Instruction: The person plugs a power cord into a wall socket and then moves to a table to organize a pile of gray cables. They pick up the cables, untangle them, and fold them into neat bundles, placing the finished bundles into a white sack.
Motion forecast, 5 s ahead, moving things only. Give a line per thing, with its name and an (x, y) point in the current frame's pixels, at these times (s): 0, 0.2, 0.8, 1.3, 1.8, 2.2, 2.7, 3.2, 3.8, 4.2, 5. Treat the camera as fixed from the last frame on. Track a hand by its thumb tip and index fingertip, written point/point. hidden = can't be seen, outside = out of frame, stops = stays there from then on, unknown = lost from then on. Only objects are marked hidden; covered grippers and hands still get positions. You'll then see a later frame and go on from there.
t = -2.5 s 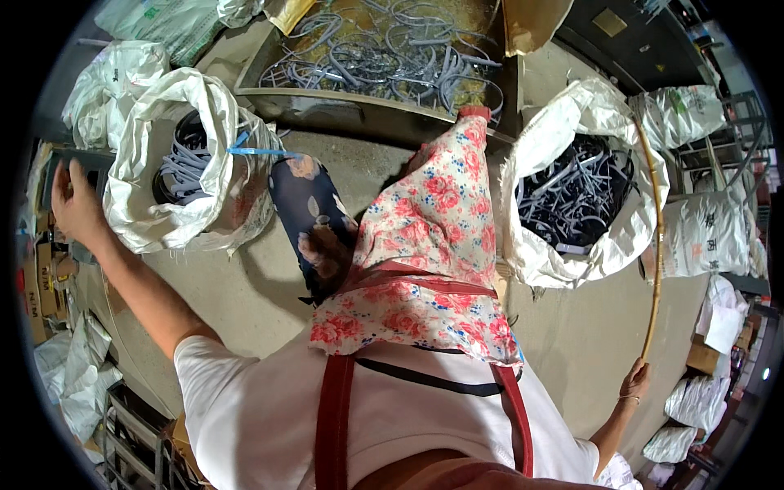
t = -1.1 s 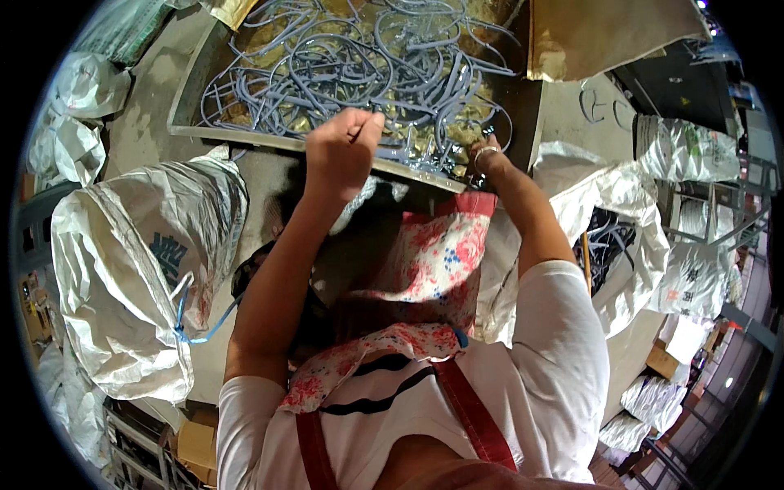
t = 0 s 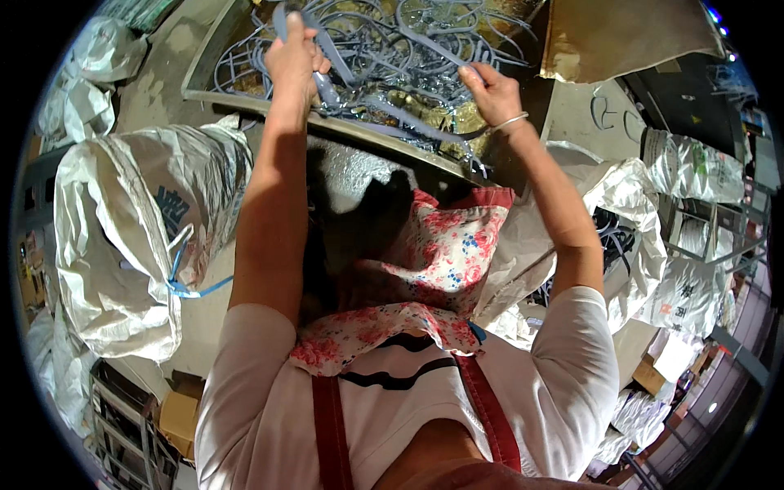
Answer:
bundle of gray plastic straps: (306, 43) (347, 27) (319, 47) (385, 43) (322, 40) (272, 41) (378, 41) (304, 42) (283, 39) (311, 48) (360, 40)
left hand: (302, 21)/(316, 35) (369, 28)/(359, 45) (335, 15)/(329, 29) (405, 62)/(400, 52) (344, 23)/(340, 27) (286, 9)/(289, 17) (392, 56)/(385, 47) (306, 27)/(314, 27) (282, 17)/(309, 27) (354, 38)/(347, 47) (329, 38)/(331, 46)
right hand: (456, 79)/(464, 76) (470, 87)/(485, 80) (437, 83)/(437, 66) (459, 59)/(446, 46) (440, 85)/(438, 49) (458, 58)/(460, 50) (413, 37)/(415, 26) (493, 81)/(504, 85) (455, 60)/(460, 60) (423, 72)/(433, 64) (436, 98)/(436, 92)

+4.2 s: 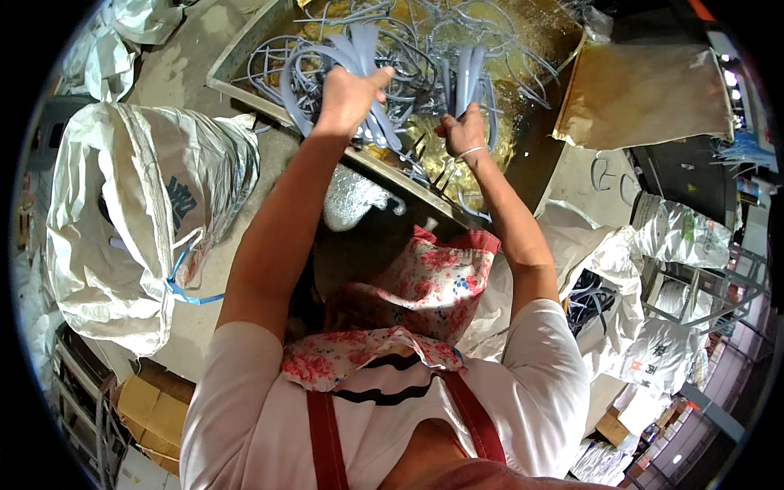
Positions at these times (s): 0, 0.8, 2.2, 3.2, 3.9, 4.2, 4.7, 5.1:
bundle of gray plastic straps: (349, 71) (396, 73) (385, 79) (368, 61) (342, 49) (366, 61) (367, 71) (377, 73)
handful of thin plastic scraps: hidden hidden hidden (396, 98) (658, 332) hidden hidden hidden
left hand: (394, 72)/(384, 79) (366, 64)/(365, 71) (370, 41)/(372, 47) (350, 31)/(351, 31) (306, 21)/(319, 18) (335, 28)/(345, 27) (318, 25)/(333, 31) (310, 27)/(327, 45)
right hand: (445, 116)/(456, 110) (455, 147)/(456, 141) (427, 125)/(456, 101) (404, 86)/(402, 86) (649, 312)/(672, 321) (637, 302)/(659, 297) (547, 157)/(545, 153) (496, 101)/(484, 104)

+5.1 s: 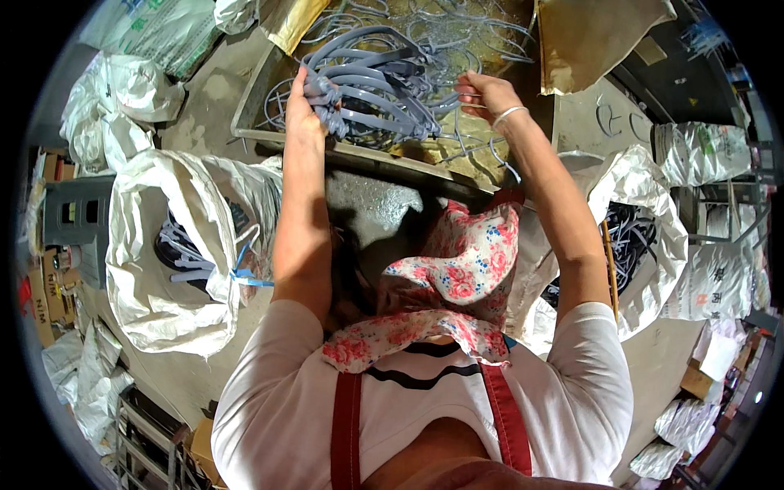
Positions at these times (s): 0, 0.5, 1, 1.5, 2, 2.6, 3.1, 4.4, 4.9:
bundle of gray plastic straps: (368, 86) (380, 69) (381, 74) (383, 80) (377, 91) (402, 101) (399, 90) (374, 115) (132, 212)
left hand: (302, 66)/(321, 76) (300, 69)/(331, 73) (306, 69)/(332, 77) (313, 67)/(331, 83) (341, 61)/(354, 63) (439, 115)/(427, 100) (400, 81)/(404, 79) (328, 103)/(357, 86) (146, 331)/(133, 350)
right hand: (468, 75)/(461, 82) (456, 51)/(421, 59) (470, 54)/(425, 64) (468, 60)/(428, 75) (511, 36)/(483, 45) (402, 36)/(394, 51) (451, 55)/(443, 58) (418, 103)/(421, 98) (151, 90)/(169, 54)

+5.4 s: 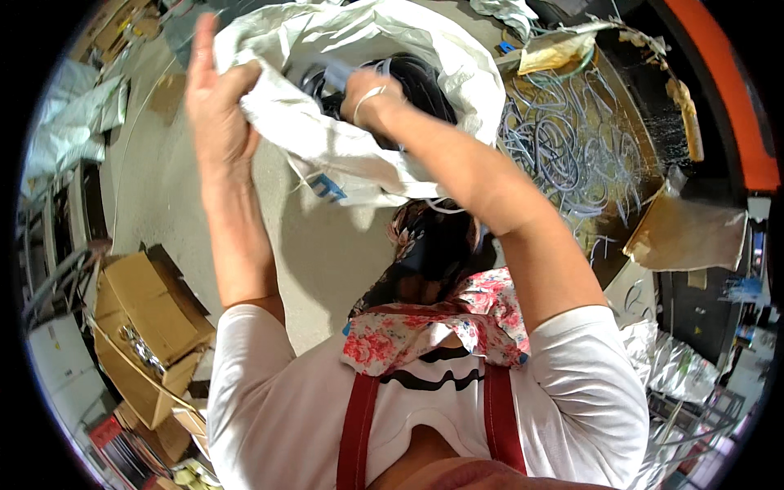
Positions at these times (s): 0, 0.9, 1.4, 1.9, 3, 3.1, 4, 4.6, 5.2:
bundle of gray plastic straps: (343, 81) (530, 139) hidden hidden hidden hidden hidden hidden hidden
bundle of gray plastic straps: hidden hidden hidden (565, 212) (563, 197) (562, 195) (587, 177) (580, 167) (550, 131)
white woven sack with blue tie: (361, 104) (347, 119) stops
left hand: (259, 68)/(236, 20) (596, 167)/(597, 160) (569, 142)/(568, 147) (580, 164)/(570, 160) (555, 155)/(553, 161) (549, 151)/(550, 157) (590, 189)/(588, 178) (598, 169)/(598, 160) (541, 87)/(548, 92)
right hand: (353, 99)/(360, 87) (572, 193)/(571, 197) (585, 207)/(583, 192) (577, 231)/(579, 230) (571, 237)/(588, 217) (573, 238)/(589, 219) (617, 203)/(616, 186) (624, 172)/(631, 161) (547, 189)/(546, 183)

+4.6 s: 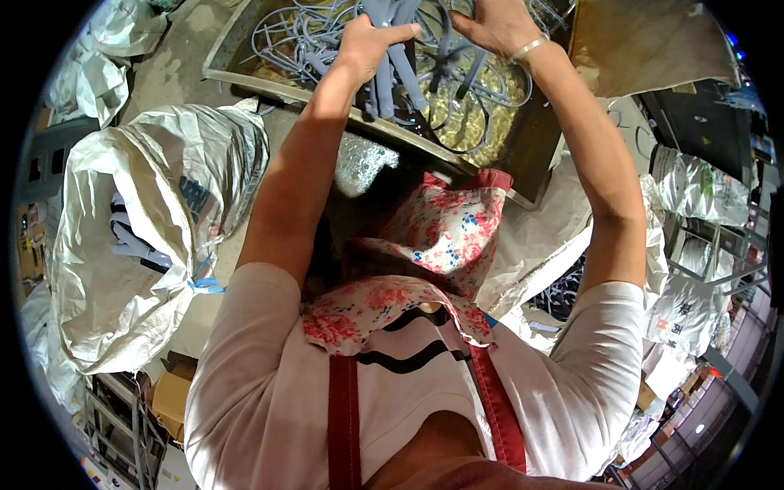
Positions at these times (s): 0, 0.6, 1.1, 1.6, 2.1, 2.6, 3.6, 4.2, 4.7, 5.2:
bundle of gray plastic straps: (390, 43) (334, 27) (335, 31) (425, 30) (360, 37) (432, 57) (333, 29) (390, 44) (378, 50) (389, 56)
left hand: (419, 26)/(415, 12) outside outside (438, 50)/(425, 35) (369, 7)/(380, 12) (441, 44)/(444, 46) outside (407, 33)/(400, 33) (388, 27)/(388, 35) (419, 32)/(418, 44)
right hand: (454, 3)/outside (399, 82)/(397, 73) (462, 62)/(476, 60) (500, 34)/(510, 39) (489, 141)/(493, 138) (454, 50)/(456, 51) (524, 65)/(518, 42) (507, 49)/(519, 55) (478, 84)/(478, 88) (428, 78)/(439, 45)

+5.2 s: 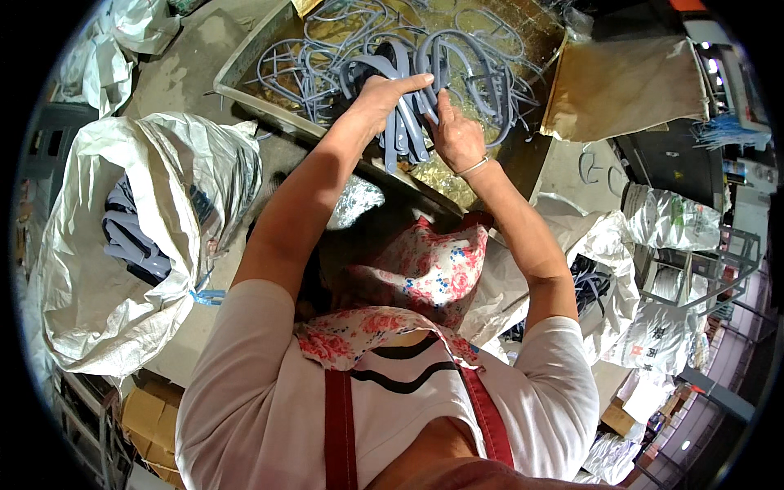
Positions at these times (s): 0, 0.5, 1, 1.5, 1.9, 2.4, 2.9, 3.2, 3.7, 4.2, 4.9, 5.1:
bundle of gray plastic straps: (394, 98) (347, 60) (411, 86) (384, 80) (380, 73) (362, 57) (376, 54) (381, 59) (406, 70) (414, 85) (396, 104) (395, 102)
handful of thin plastic scraps: hidden hidden hidden hidden hidden (434, 88) (455, 166) (656, 278) hidden hidden hidden hidden
left hand: (425, 78)/(421, 89) (374, 46)/(367, 51) (431, 81)/(427, 77) (358, 34)/(366, 42) (343, 27)/(355, 35) (305, 27)/(329, 18) (311, 26)/(332, 23) (340, 20)/(356, 23) (411, 64)/(409, 61) (420, 99)/(423, 87) (367, 42)/(409, 52) (390, 59)/(410, 65)
right hand: (427, 121)/(439, 92) (529, 160)/(535, 152) (486, 42)/(481, 22) (441, 125)/(451, 122) (411, 124)/(405, 109) (413, 102)/(430, 109) (444, 160)/(460, 165) (647, 263)/(649, 258) (580, 144)/(551, 140) (470, 65)/(468, 68) (416, 191)/(404, 181) (416, 188)/(400, 179)

